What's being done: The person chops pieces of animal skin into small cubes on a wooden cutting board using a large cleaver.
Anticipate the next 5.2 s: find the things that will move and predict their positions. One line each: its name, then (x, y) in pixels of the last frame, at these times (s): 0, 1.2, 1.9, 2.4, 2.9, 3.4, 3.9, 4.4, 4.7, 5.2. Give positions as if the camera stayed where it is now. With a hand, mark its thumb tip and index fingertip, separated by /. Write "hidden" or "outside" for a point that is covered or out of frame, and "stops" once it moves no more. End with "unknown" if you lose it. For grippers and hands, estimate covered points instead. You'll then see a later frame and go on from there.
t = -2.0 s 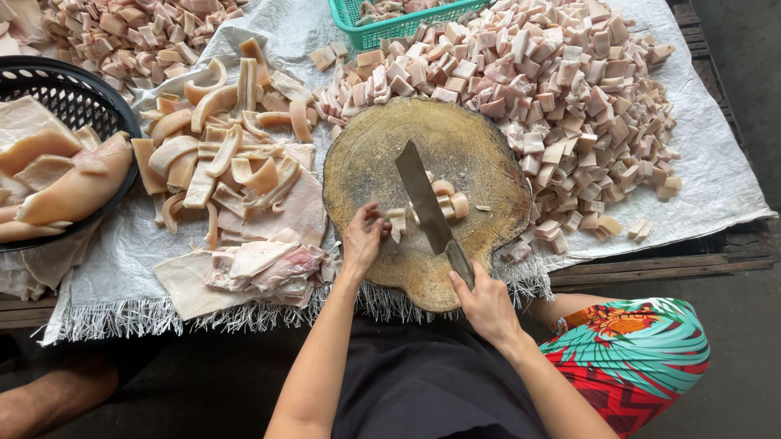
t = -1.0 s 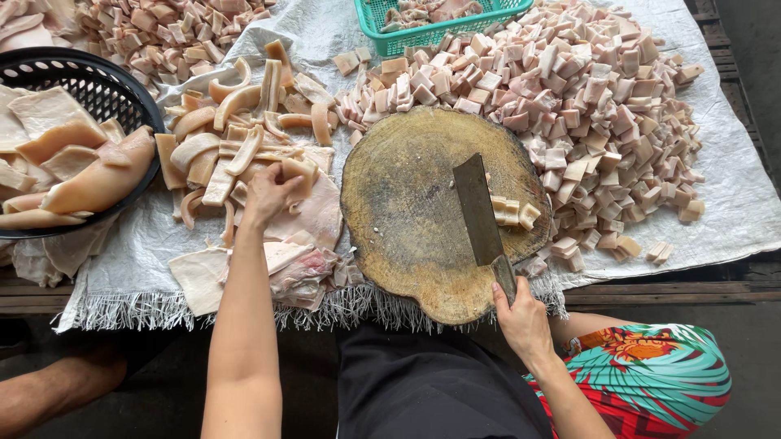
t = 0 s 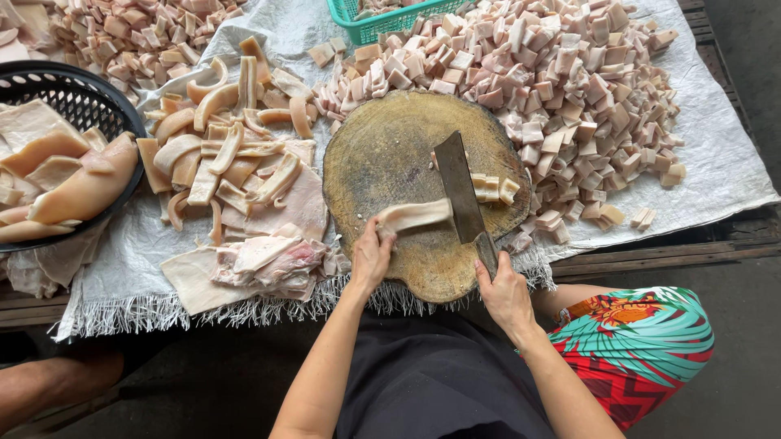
large cleaver: (463, 199) (444, 205) (436, 205) (420, 216) (406, 202) (404, 187) (423, 201) (527, 198) (486, 176) (432, 225)
curved pale skin strip: (412, 216) (404, 221) (398, 217) (398, 216) (399, 221) (394, 225) (382, 233) hidden hidden hidden
bunch of chopped skin cubes: (492, 188) (492, 188) (492, 188) (492, 188) (492, 188) (492, 188) (492, 188) (459, 178) (461, 153) (437, 168)
left hand: (393, 232)/(381, 217) (382, 227)/(374, 218) (383, 223)/(375, 210) (385, 218)/(379, 210) (384, 223)/(380, 220) (382, 227)/(379, 225) (372, 224)/(367, 217) (441, 222)/(417, 181) (447, 174)/(441, 135) (267, 209)/(262, 199)
right hand: (477, 261)/(492, 261) (469, 266)/(480, 263) (459, 265)/(471, 264) (444, 274)/(461, 266) (433, 277)/(448, 263) (436, 276)/(449, 264) (449, 271)/(456, 267) (520, 268)/(535, 265) (487, 240)/(493, 240) (463, 281)/(475, 265)

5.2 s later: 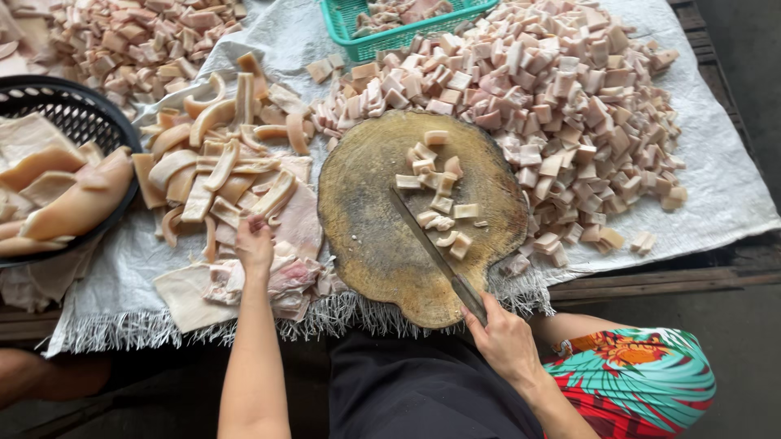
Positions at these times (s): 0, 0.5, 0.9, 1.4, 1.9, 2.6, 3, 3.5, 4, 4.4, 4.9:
large cleaver: (433, 250) (436, 228) (445, 228) (458, 230) (441, 227) (438, 227) (418, 242) (405, 243) (405, 239) (425, 243) (448, 224)
long pale skin strip: (275, 195) (269, 198) (266, 203) (421, 236) (407, 238) (402, 238) (400, 237) (395, 239) (383, 226) hidden hidden
left hand: (268, 226)/(263, 216) (253, 206)/(245, 210) (261, 204)/(259, 199) (382, 246)/(377, 239) (376, 248)/(372, 239) (377, 246)/(375, 236) (377, 245)/(379, 237) (377, 247)/(377, 242) (357, 238)/(347, 215) (253, 214)/(241, 220) (255, 191)/(256, 183)
right hand: (464, 309)/(477, 292) (460, 291)/(473, 280) (467, 296)/(483, 286) (476, 306)/(489, 291) (465, 292)/(478, 276) (462, 293)/(473, 277) (441, 299)/(456, 287) (430, 308)/(445, 294) (439, 314)/(449, 300) (452, 300)/(463, 294) (466, 287)/(481, 283)

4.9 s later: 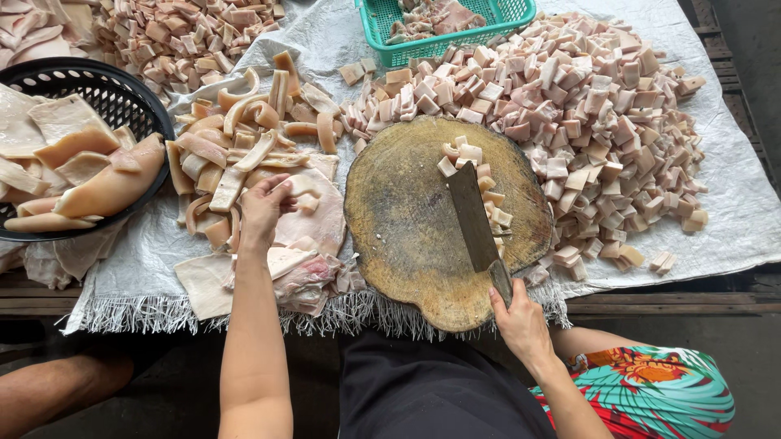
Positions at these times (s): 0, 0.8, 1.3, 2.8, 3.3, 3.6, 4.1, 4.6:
large cleaver: (476, 227) (447, 201) (457, 209) (453, 256) (530, 229) (516, 202) (437, 235) (469, 215)
straight pale skin strip: (266, 201) (416, 227) (413, 227) (410, 237) hidden hidden hidden hidden
bunch of chopped skin cubes: (481, 189) (475, 191) (475, 191) (475, 191) (482, 190) (477, 154) (462, 159) (463, 152)
left hand: (287, 184)/(287, 177) (389, 233)/(385, 226) (393, 233)/(390, 226) (416, 244)/(401, 222) (497, 250)/(461, 191) (469, 192)/(453, 135) (303, 223)/(296, 206) (261, 204)/(241, 210)
right hand: (492, 290)/(506, 287) (471, 287)/(483, 271) (476, 284)/(487, 270) (477, 323)/(488, 311) (522, 296)/(538, 291) (514, 271)/(523, 263) (471, 301)/(478, 288) (484, 281)/(499, 273)

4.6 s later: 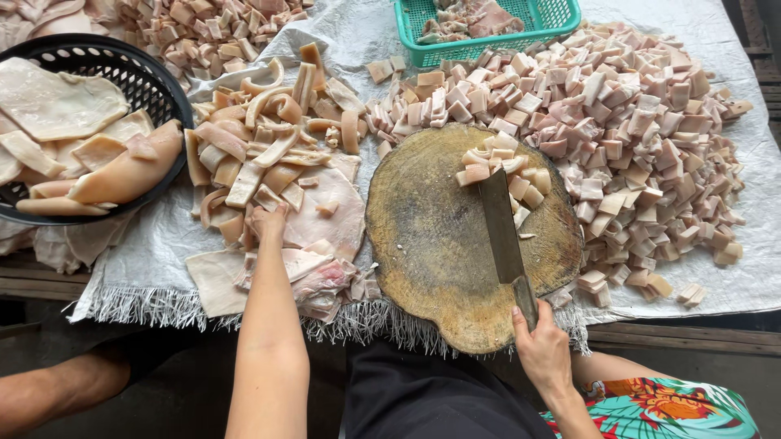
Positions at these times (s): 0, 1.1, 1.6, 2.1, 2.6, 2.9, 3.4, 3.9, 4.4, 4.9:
large cleaver: (505, 238) (494, 228) (491, 247) (470, 254) (475, 269) (471, 252) (487, 254) (491, 251) stops
short ridged skin strip: (267, 202) (453, 238) (447, 241) (443, 245) (437, 246) (440, 235) hidden hidden hidden hidden
left hand: (285, 200)/(264, 205) (433, 242)/(430, 234) (434, 244)/(432, 232) (433, 243)/(428, 236) (425, 242)/(425, 236) (417, 239)/(415, 220) (323, 214)/(290, 194) (321, 197)/(311, 187) (415, 165)/(404, 121) (294, 184)/(267, 163)
right hand: (516, 310)/(530, 302) (512, 323)/(526, 304) (508, 318)/(519, 308) (494, 327)/(505, 321) (494, 338)/(507, 332) (491, 335)/(502, 322) (506, 325)/(517, 317) stops

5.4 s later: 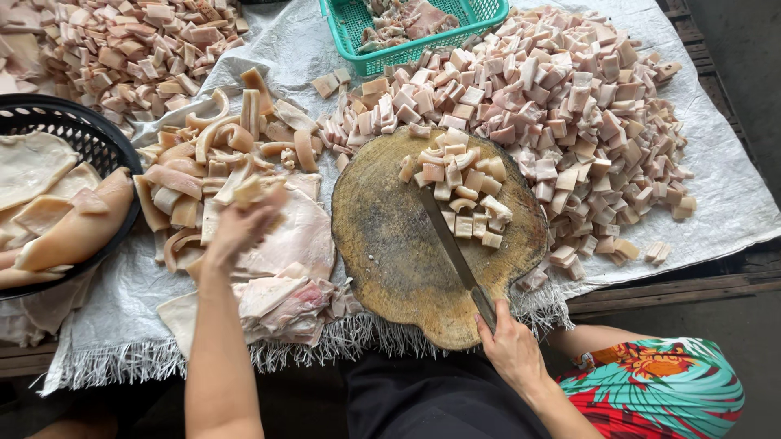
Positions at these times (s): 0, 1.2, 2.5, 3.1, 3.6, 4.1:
large cleaver: (454, 250) (478, 266) (448, 272) (460, 256) (441, 270) (430, 279)
flat pinkish skin strip: (259, 195) (430, 257) (419, 263) (422, 255) (416, 259) (424, 249)
skin strip with brown blemish: (248, 189) (348, 235) stops
left hand: (269, 211)/(269, 206) (399, 255)/(393, 252) (395, 263)/(389, 257) (401, 252)/(397, 245) (403, 254)/(396, 248) (334, 219)/(323, 199)
right hand: (479, 317)/(495, 305) (505, 332)/(516, 318) (481, 340)/(489, 325) (492, 338)/(503, 319) (473, 333)/(486, 322) (468, 347)/(475, 330)

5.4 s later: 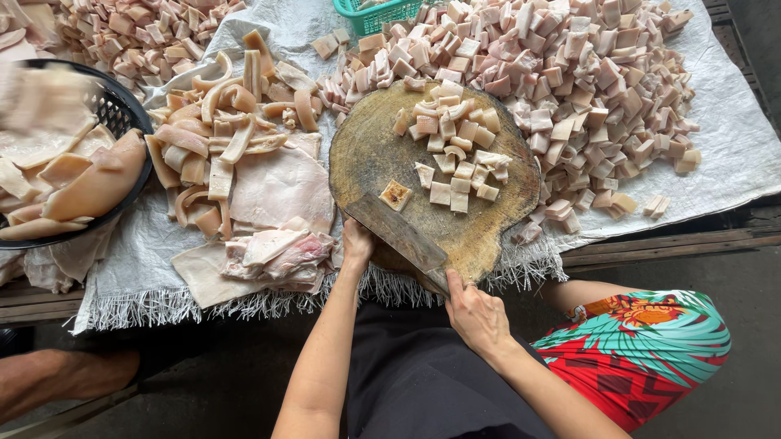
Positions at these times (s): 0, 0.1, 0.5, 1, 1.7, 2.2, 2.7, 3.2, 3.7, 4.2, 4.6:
large cleaver: (400, 238) (398, 234) (388, 219) (388, 208) (401, 210) (463, 187) (460, 222) (459, 225) (521, 214) (648, 231) (515, 212)
skin strip with brown blemish: (364, 229) (364, 226) (365, 221) (371, 222) (368, 221) (375, 207) (368, 208) stops
small brown-spotted skin piece: (395, 195) (395, 195) (395, 195) (395, 195) (395, 195) (395, 195) (423, 155) (334, 259) (511, 258) (581, 230) hidden
left hand: (363, 229)/(370, 224) (364, 231)/(366, 220) (374, 216)/(381, 214) (381, 218)/(383, 212) (370, 216)/(372, 213) (371, 206)/(351, 197) (408, 162)/(408, 152) (325, 250)/(329, 247) (475, 249)/(475, 245) (525, 240)/(524, 238) (358, 189)/(351, 180)
right hand: (450, 300)/(454, 268) (447, 292)/(450, 262) (448, 262)/(440, 234) (447, 252)/(442, 236) (455, 259)/(452, 242) (481, 266)/(487, 248) (475, 289)/(486, 272) (476, 289)/(487, 270) (518, 290)/(525, 282) (610, 304)/(615, 307) (527, 288)/(532, 273)

